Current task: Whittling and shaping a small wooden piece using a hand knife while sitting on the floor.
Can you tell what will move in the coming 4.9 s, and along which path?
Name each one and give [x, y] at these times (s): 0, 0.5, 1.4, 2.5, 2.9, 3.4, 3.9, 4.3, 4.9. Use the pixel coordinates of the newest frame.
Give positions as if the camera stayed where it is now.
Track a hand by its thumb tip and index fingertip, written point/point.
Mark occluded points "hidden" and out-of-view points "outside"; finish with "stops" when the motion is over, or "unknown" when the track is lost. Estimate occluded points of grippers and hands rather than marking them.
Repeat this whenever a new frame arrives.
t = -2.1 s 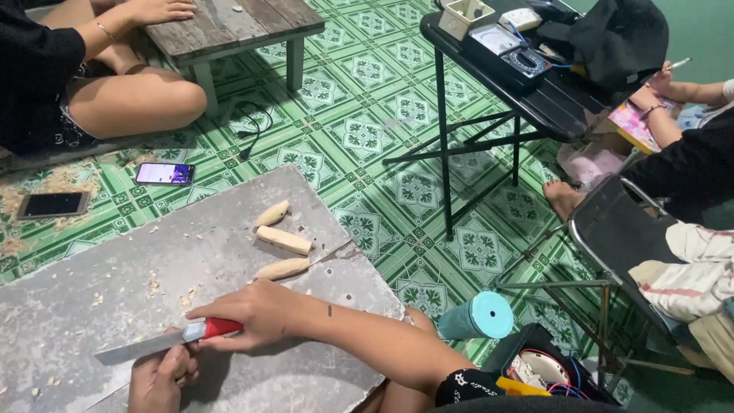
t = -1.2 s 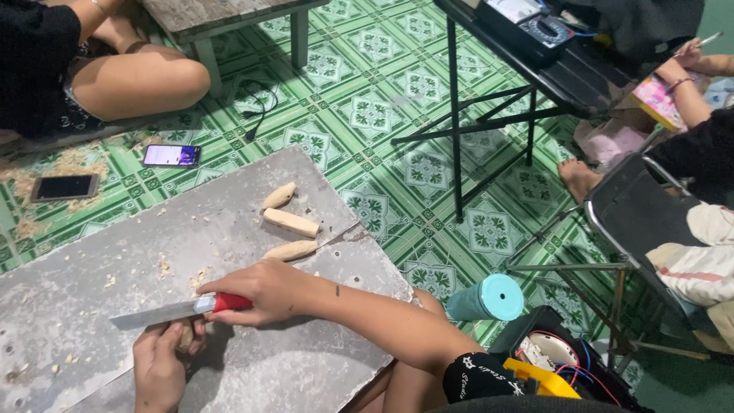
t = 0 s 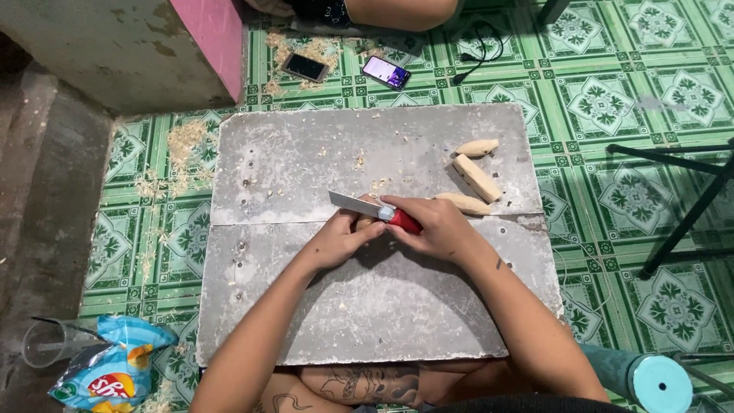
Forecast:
red-handled carving knife: [376, 211] [372, 218] [368, 222] [373, 205] [370, 212] [367, 219] [367, 212] [371, 204] [366, 223]
small whittled wooden piece: [365, 217] [360, 222] [356, 227] [344, 210] [355, 218] [361, 217] [354, 212] [343, 207] [359, 221]
left hand: [382, 226]/[373, 226] [386, 225]/[361, 238] [387, 233]/[362, 239] [385, 219]/[352, 225] [386, 226]/[371, 223] [390, 228]/[365, 234] [392, 224]/[361, 230] [391, 217]/[352, 217] [387, 232]/[360, 237]

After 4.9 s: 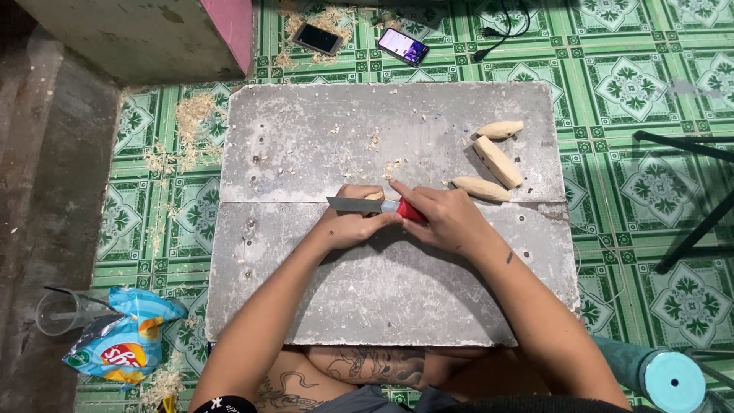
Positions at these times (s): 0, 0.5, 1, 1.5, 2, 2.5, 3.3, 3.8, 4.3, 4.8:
red-handled carving knife: [377, 206] [379, 197] [387, 187] [393, 182] [391, 181] [396, 178] [399, 171] [380, 194] [377, 199] [384, 181]
small whittled wooden piece: [370, 204] [367, 197] [358, 191] [157, 278] [206, 347] [195, 343] [283, 266] [369, 193] [366, 196] [354, 188]
left hand: [399, 216]/[372, 220] [402, 209]/[368, 216] [405, 202]/[365, 207] [180, 268]/[180, 254] [223, 352]/[218, 332] [199, 343]/[195, 326] [346, 210]/[357, 226] [401, 205]/[382, 206] [397, 211]/[370, 213] [400, 199]/[362, 207]
right hand: [402, 219]/[390, 182] [406, 214]/[398, 179] [408, 206]/[405, 172] [405, 203]/[403, 174] [403, 198]/[398, 175] [407, 194]/[402, 173] [408, 197]/[407, 167] [399, 211]/[392, 178] [399, 213]/[389, 180] [403, 204]/[397, 168]

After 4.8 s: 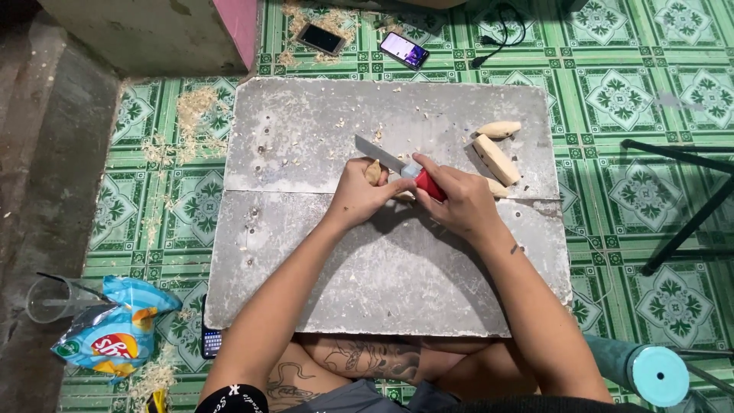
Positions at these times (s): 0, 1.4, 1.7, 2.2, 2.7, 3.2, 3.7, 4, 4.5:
red-handled carving knife: [400, 168] [402, 169] [395, 184] [400, 178] [400, 182] [407, 164] [416, 156] [416, 165] [402, 183]
small whittled wooden piece: [373, 172] [378, 176] [386, 186] [387, 180] [388, 185] [388, 175] [391, 178] [392, 180] [389, 185]
left hand: [416, 184]/[379, 191] [418, 185]/[381, 194] [417, 199]/[386, 201] [423, 193]/[388, 204] [418, 196]/[383, 200] [423, 183]/[387, 198] [415, 182]/[398, 195] [414, 189]/[400, 200] [423, 193]/[389, 202]
right hand: [417, 190]/[414, 155] [421, 191]/[416, 155] [416, 200]/[408, 169] [421, 193]/[414, 162] [417, 199]/[411, 168] [424, 185]/[423, 152] [425, 178]/[427, 145] [424, 185]/[425, 150] [421, 198]/[413, 165]

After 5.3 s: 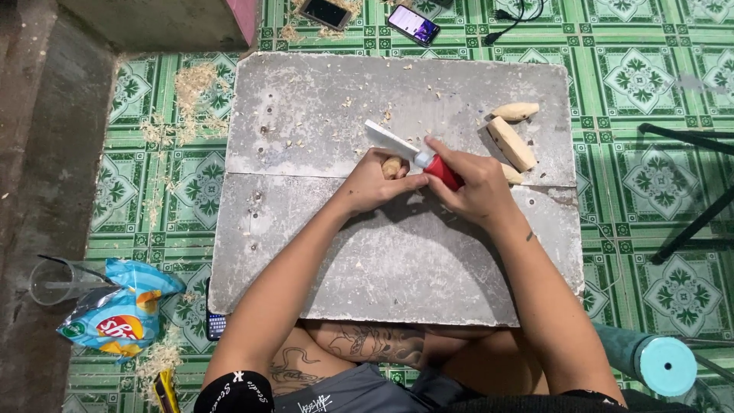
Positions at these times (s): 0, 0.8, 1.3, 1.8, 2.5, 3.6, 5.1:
red-handled carving knife: [414, 155] [411, 155] [415, 152] [402, 175] [419, 151] [405, 165] [402, 165]
right hand: [428, 177]/[428, 141] [428, 179]/[424, 142] [428, 175]/[429, 137] [423, 190]/[412, 155] [429, 174]/[431, 137] [426, 184]/[420, 149] [423, 182]/[416, 148]

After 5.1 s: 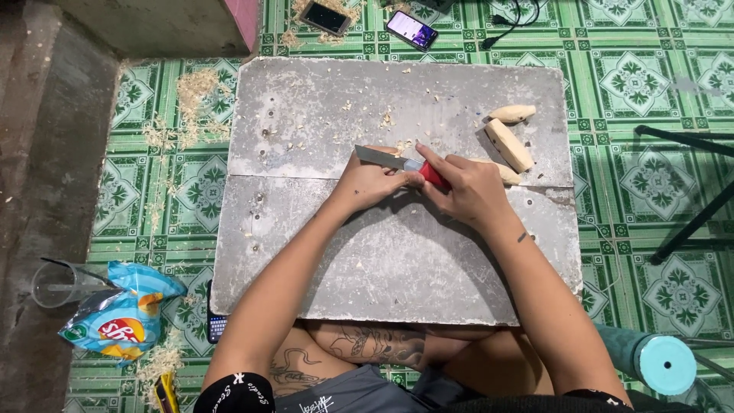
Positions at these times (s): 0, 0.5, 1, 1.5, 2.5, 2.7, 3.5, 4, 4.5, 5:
red-handled carving knife: [403, 164] [409, 152] [403, 164] [403, 157] [428, 135] [428, 135] [408, 162] [403, 169] stops
small whittled wooden piece: [390, 159] [382, 155] [391, 162] [383, 160] [377, 141] [377, 143] [388, 158] [388, 170] stops
left hand: [424, 178]/[389, 183] [421, 170]/[383, 176] [426, 179]/[389, 180] [425, 171]/[380, 180] [390, 137]/[383, 126] [390, 135]/[387, 125] [412, 161]/[393, 169] [417, 180]/[385, 186] stops
right hand: [424, 181]/[416, 147] [426, 175]/[423, 140] [424, 184]/[416, 149] [422, 177]/[419, 144] [432, 161]/[438, 127] [431, 163]/[437, 129] [421, 184]/[420, 148] [422, 185]/[416, 155] stops

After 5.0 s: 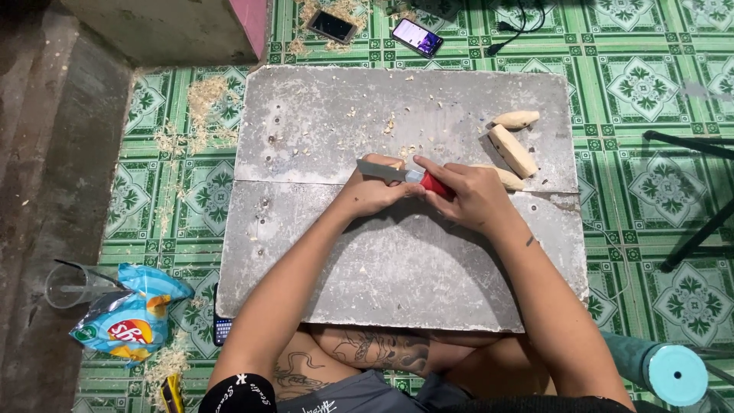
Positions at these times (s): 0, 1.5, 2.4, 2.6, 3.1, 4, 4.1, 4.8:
red-handled carving knife: [405, 176] [413, 157] [408, 171] [413, 161] [407, 180] [410, 169] [405, 178] [411, 166]
small whittled wooden piece: [393, 173] [382, 162] [394, 176] [388, 167] [400, 173] [394, 167] [396, 173] [389, 169]
left hand: [422, 188]/[393, 192] [426, 174]/[385, 182] [429, 186]/[389, 192] [427, 177]/[380, 188] [429, 193]/[403, 194] [432, 186]/[396, 188] [431, 192]/[402, 193] [428, 181]/[390, 187]
right hand: [426, 191]/[414, 159] [429, 181]/[425, 146] [428, 189]/[420, 157] [430, 181]/[425, 148] [426, 195]/[415, 164] [428, 188]/[420, 156] [424, 195]/[414, 162] [430, 186]/[422, 154]

